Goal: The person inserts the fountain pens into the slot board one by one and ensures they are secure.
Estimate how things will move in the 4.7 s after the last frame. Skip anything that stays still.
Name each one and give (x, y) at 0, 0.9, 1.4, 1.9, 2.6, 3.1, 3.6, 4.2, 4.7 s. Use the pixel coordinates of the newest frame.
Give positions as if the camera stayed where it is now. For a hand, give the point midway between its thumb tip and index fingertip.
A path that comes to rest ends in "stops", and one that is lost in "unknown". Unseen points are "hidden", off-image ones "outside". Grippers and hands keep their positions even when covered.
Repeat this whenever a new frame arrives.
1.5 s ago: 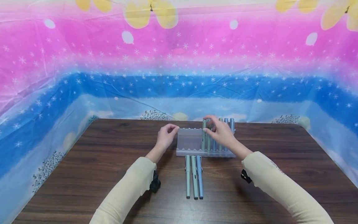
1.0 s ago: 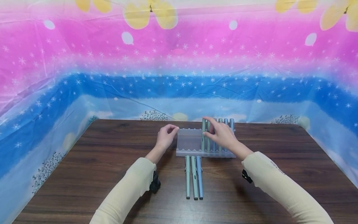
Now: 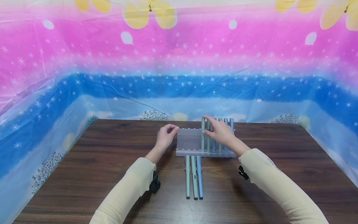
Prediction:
light blue fountain pen: (200, 178) (200, 178) (200, 178) (200, 178) (200, 178) (200, 178) (200, 178) (209, 181) (213, 181)
right hand: (198, 123) (199, 125) (199, 133) (199, 142) (197, 153) (195, 157) (194, 158) (196, 160) (196, 163)

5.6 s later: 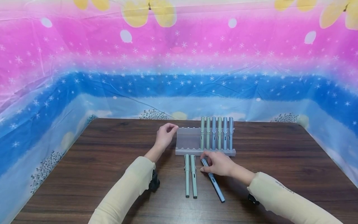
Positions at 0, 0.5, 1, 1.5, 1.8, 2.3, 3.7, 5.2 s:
light blue fountain pen: (214, 180) (214, 177) (212, 171) (208, 154) (207, 146) (206, 136) (198, 135) (197, 133)
right hand: (196, 161) (198, 158) (196, 150) (196, 135) (195, 128) (196, 119) (192, 122) (192, 122)

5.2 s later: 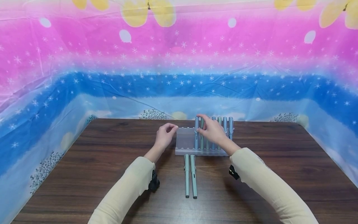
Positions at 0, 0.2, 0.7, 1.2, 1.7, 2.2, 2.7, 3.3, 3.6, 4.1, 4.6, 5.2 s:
light green fountain pen: (194, 177) (194, 177) (194, 177) (194, 177) (194, 177) (193, 177) (200, 179) (211, 180) (210, 180) (210, 179) (208, 175) (203, 160)
right hand: (192, 122) (192, 121) (192, 121) (193, 121) (191, 143) (187, 155) (189, 159) (192, 162) (192, 162) (192, 161) (191, 154) (189, 141)

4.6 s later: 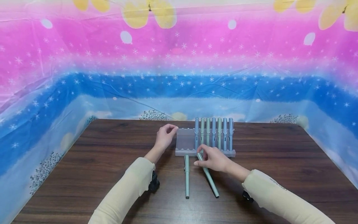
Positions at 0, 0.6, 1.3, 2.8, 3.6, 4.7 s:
light green fountain pen: (208, 175) (203, 161) (197, 145) (192, 131) (192, 135) (191, 134)
right hand: (192, 155) (190, 141) (188, 127) (185, 116) (184, 121) (187, 122)

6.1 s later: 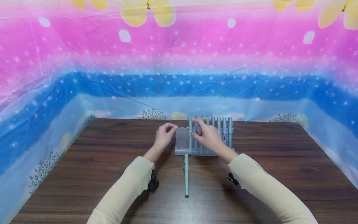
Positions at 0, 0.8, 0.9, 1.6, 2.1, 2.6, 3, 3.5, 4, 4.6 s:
light green fountain pen: (186, 176) (186, 176) (186, 176) (187, 176) (188, 177) (194, 178) (197, 176) (193, 169) (191, 161) (190, 149)
right hand: (189, 127) (186, 149) (185, 150) (179, 156) (179, 158) (181, 159) (181, 157) (180, 149) (182, 141) (184, 131)

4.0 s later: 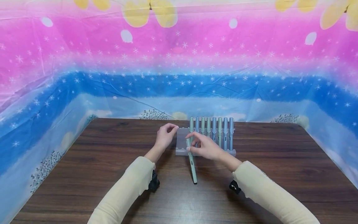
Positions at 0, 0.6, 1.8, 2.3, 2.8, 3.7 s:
light green fountain pen: (192, 161) (191, 150) (189, 131) (188, 134) stops
right hand: (183, 141) (185, 131) (186, 117) (185, 120) (183, 123) (181, 123)

